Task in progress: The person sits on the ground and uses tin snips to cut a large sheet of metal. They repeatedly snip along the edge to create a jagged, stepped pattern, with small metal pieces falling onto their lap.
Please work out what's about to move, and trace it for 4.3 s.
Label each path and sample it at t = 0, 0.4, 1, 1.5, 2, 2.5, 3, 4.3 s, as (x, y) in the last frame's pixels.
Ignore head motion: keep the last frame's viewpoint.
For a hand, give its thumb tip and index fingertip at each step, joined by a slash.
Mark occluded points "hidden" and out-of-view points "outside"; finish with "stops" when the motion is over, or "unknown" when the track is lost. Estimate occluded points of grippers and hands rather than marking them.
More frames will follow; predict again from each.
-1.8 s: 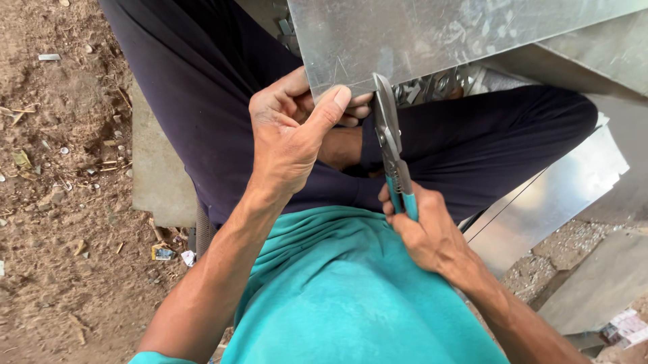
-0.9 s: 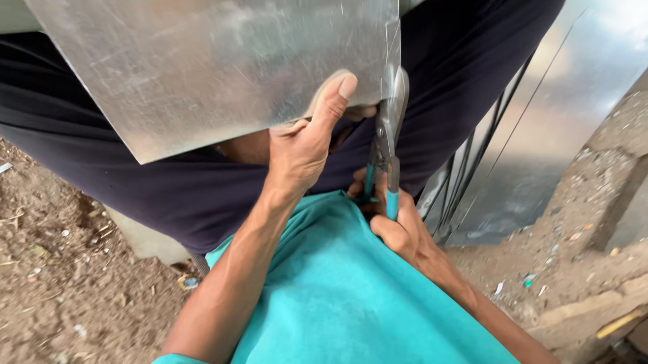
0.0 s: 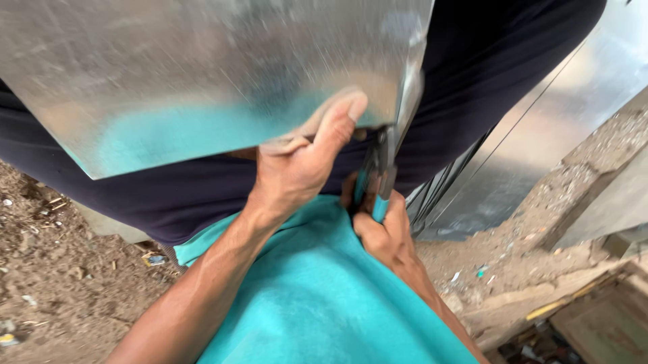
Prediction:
teal-handled tin snips: (387, 157) (386, 137) (307, 113) (333, 83) (322, 105) (334, 126) (396, 172) (390, 149)
scratched metal sheet with notched corners: (218, 71) (223, 60) (185, 0) (190, 4) outside (218, 9) outside outside
left hand: (352, 117)/(356, 93) (350, 111)/(355, 95) (152, 109)/(103, 40) (142, 116)/(98, 56) (213, 77)/(189, 38) (217, 87)/(175, 34) (251, 102)/(245, 83) (384, 79)/(384, 69)
right hand: (366, 219)/(352, 187) (355, 188)/(355, 179) (353, 196)/(315, 150) (381, 145)/(377, 134) (347, 200)/(326, 152) (364, 194)/(360, 184) (401, 225)/(398, 221) (377, 211)/(365, 192)

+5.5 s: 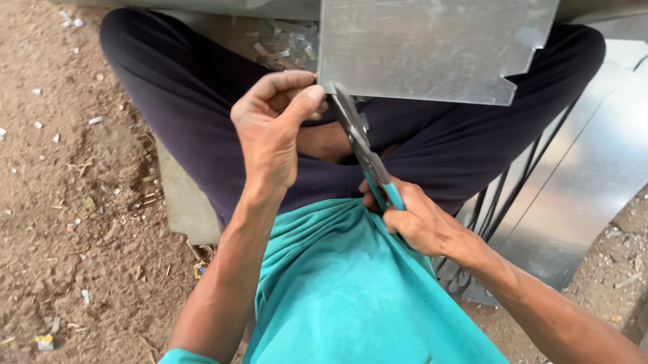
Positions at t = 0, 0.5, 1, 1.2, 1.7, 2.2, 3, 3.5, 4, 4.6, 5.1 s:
teal-handled tin snips: (366, 152) (360, 158) (413, 207) (417, 199) (406, 163) (390, 126) (432, 176) (450, 176) (421, 136) (454, 172) (467, 162)
scratched metal sheet with notched corners: (430, 45) (429, 39) outside outside outside outside outside (443, 7) (450, 33) (335, 17) (352, 32)
left hand: (316, 93)/(308, 80) (311, 88)/(304, 85) (513, 120)/(504, 117) (367, 70)/(381, 66) (252, 49)/(257, 53) (280, 105)/(251, 105) outside (403, 71)/(408, 68) (350, 86)/(356, 78) (408, 59)/(400, 83) (463, 95)/(458, 87)
right hand: (389, 220)/(367, 195) (393, 206)/(388, 207) (416, 245)/(413, 241) (425, 247)/(424, 245) (436, 214)/(418, 191) (435, 182)/(406, 154) (464, 212)/(464, 201) (460, 218)/(446, 205) (448, 189)/(437, 179) (443, 221)/(432, 200) (454, 221)/(441, 199)

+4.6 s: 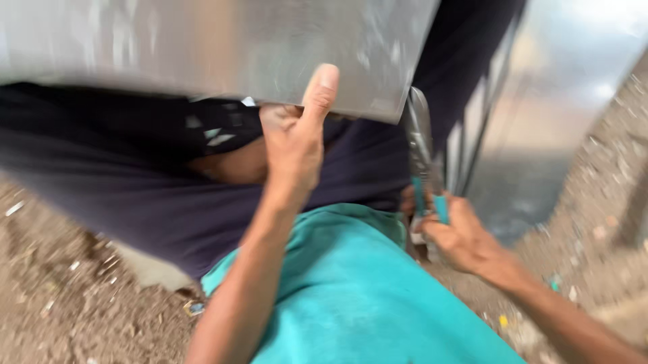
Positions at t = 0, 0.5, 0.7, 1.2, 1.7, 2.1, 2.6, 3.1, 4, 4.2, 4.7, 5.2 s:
teal-handled tin snips: (423, 167) (435, 152) (436, 150) (405, 172) (321, 148) (325, 143) (328, 156) (376, 158) (408, 141) (412, 148) (407, 143) (393, 156)
scratched metal sheet with notched corners: (233, 49) (267, 55) (259, 59) (260, 45) (211, 75) (217, 72) (208, 85) (212, 57) outside outside outside outside
left hand: (330, 72)/(332, 97) (408, 90)/(404, 78) (410, 88)/(405, 77) (349, 71)/(345, 67) (220, 141)/(176, 94) (223, 140)/(183, 95) (233, 145)/(237, 141) (249, 137)/(237, 121) (401, 77)/(398, 66) (420, 82)/(417, 71) (421, 83)/(412, 77) (360, 125)/(364, 119)
right hand: (421, 222)/(408, 199) (433, 219)/(417, 196) (438, 219)/(420, 202) (421, 231)/(412, 226) (369, 213)/(330, 165) (367, 203)/(345, 178) (374, 199)/(364, 190) (399, 209)/(391, 209) (399, 215)/(376, 181) (399, 220)/(379, 181) (403, 191)/(396, 185) (405, 216)/(396, 212)

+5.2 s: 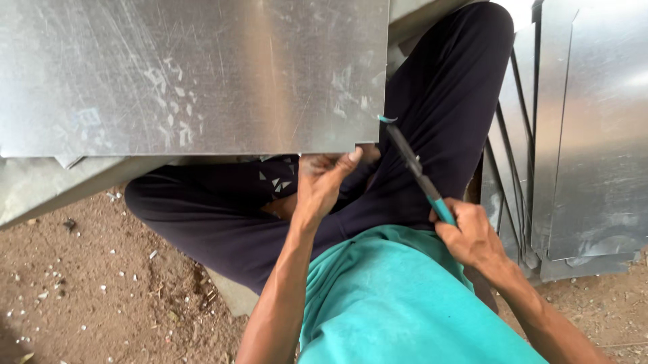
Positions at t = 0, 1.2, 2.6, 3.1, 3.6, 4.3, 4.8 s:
teal-handled tin snips: (417, 172) (424, 176) (462, 207) (404, 180) (412, 177) (413, 171) (412, 177)
scratched metal sheet with notched corners: (192, 76) (195, 83) (386, 85) (634, 170) (535, 107) stops
left hand: (359, 152)/(364, 147) (390, 136)/(389, 128) (366, 78)/(365, 84) (644, 174)/(604, 199) (628, 296)/(556, 284) (539, 229)/(503, 177) (72, 159)/(26, 156)
right hand: (442, 226)/(435, 223) (440, 227)/(426, 225) (430, 236)/(429, 233) (425, 238)/(419, 238) (429, 228)/(417, 228) (430, 224)/(421, 224) (430, 223)/(419, 223)

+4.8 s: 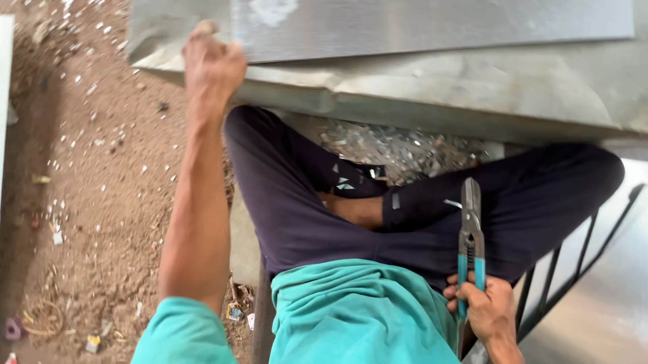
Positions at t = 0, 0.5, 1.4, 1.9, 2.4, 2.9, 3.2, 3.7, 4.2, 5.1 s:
teal-handled tin snips: (471, 238) (458, 234) (377, 196) (387, 165) (443, 243) (424, 241) (440, 249) (440, 240) (435, 235) (452, 238)
metal sheet with white stains: (430, 25) (405, 50) (361, 92) (332, 98) (325, 98) (325, 98) (325, 98) (325, 98) (325, 98) (403, 82)
right hand: (465, 287)/(451, 281) (467, 282)/(457, 278) (408, 236)/(392, 217) (428, 178)/(433, 180) (480, 280)/(480, 274) (455, 279)/(454, 278) (471, 288)/(475, 287) (466, 279)/(469, 274) (458, 269)/(459, 267) (456, 293)/(452, 291)

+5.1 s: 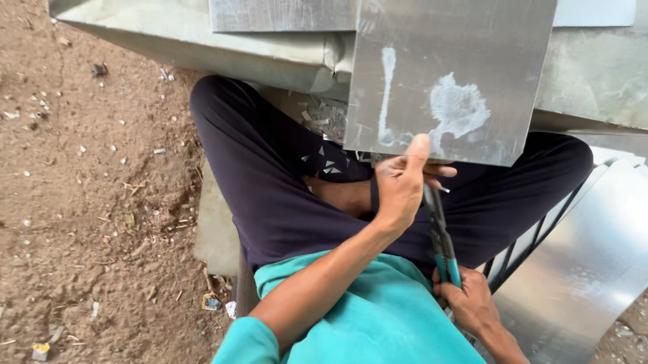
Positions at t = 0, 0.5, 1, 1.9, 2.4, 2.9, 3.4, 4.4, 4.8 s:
teal-handled tin snips: (440, 235) (445, 242) (430, 223) (486, 242) (474, 223) (436, 245) (412, 197) (425, 193) (431, 214)
metal sheet with white stains: (451, 76) (478, 101) (495, 120) (429, 85) (443, 100) (444, 106) (414, 96) (410, 92) (411, 87)
left hand: (419, 143)/(434, 166) (391, 141)/(392, 134) (424, 163)/(424, 155) (471, 154)/(469, 161) (491, 170)/(485, 160) (435, 133)/(428, 132) (374, 154)/(372, 156) (386, 164)/(382, 166) (372, 142)/(367, 112)
right hand: (442, 288)/(436, 285) (447, 281)/(439, 278) (426, 268)/(418, 259) (458, 288)/(448, 263) (456, 273)/(444, 255) (449, 293)/(442, 289) (436, 256)/(410, 208) (445, 239)/(440, 236) (451, 255)/(445, 256)

